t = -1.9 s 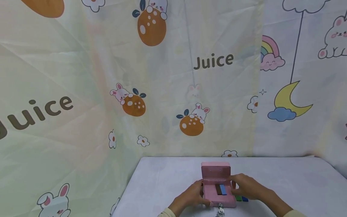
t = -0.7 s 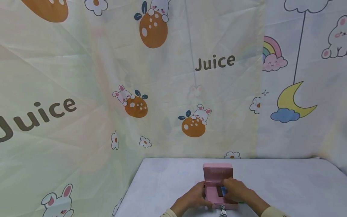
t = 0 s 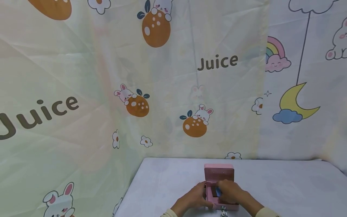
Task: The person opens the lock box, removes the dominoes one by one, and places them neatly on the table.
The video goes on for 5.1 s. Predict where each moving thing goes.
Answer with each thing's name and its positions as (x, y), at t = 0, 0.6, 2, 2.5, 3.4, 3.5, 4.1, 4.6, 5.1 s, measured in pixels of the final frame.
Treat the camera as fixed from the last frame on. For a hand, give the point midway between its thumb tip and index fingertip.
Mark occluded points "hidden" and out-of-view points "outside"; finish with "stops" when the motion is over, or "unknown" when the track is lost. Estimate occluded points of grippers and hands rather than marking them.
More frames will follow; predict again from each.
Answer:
light blue domino: (219, 192) (214, 193) (213, 193) (213, 193) (213, 193) (213, 194) (210, 192) stops
right hand: (218, 196) (214, 197) (214, 198) (214, 198) (214, 198) (214, 198) (211, 197) stops

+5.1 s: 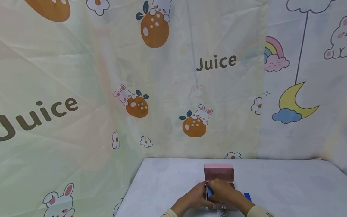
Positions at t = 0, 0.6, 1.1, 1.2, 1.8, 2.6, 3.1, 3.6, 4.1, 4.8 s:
light blue domino: (209, 191) (209, 191) (210, 191) (211, 191) (215, 191) (220, 192) (223, 192) (224, 192) (226, 191) (228, 191)
right hand: (210, 197) (210, 197) (211, 197) (211, 197) (216, 196) (221, 197) (224, 198) (224, 198) (227, 196) (228, 196)

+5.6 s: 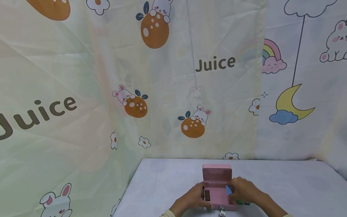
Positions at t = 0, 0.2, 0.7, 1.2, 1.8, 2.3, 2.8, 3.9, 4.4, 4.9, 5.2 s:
light blue domino: (229, 190) (229, 190) (232, 190) (234, 191) (236, 192) (238, 194) (241, 194) (248, 195) (251, 197) stops
right hand: (228, 195) (229, 194) (233, 195) (235, 196) (237, 197) (239, 199) (242, 199) (248, 200) (251, 202) stops

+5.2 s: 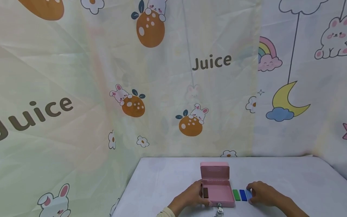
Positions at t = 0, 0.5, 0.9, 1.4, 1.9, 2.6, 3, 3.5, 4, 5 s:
right hand: (249, 199) (249, 199) (248, 199) (241, 194) (226, 192) (214, 196) (210, 195) (208, 197) stops

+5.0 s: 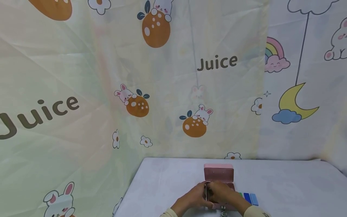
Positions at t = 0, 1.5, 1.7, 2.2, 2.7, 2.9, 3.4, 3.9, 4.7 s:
dark brown domino: (209, 192) (209, 191) (209, 191) (210, 192) (212, 192) (212, 192) (214, 192) (217, 192) (222, 192)
right hand: (210, 199) (209, 198) (209, 198) (210, 197) (210, 195) (211, 196) (212, 196) (215, 195) (221, 196)

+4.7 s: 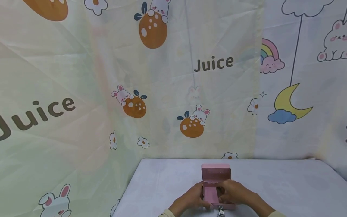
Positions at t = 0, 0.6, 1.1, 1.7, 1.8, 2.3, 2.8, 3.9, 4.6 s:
dark brown domino: (219, 192) (223, 192) (226, 192) (230, 191) (230, 191) (234, 191) (237, 193) (244, 194) (250, 195)
right hand: (218, 196) (222, 195) (226, 196) (228, 195) (229, 195) (234, 195) (237, 197) (244, 199) (249, 201)

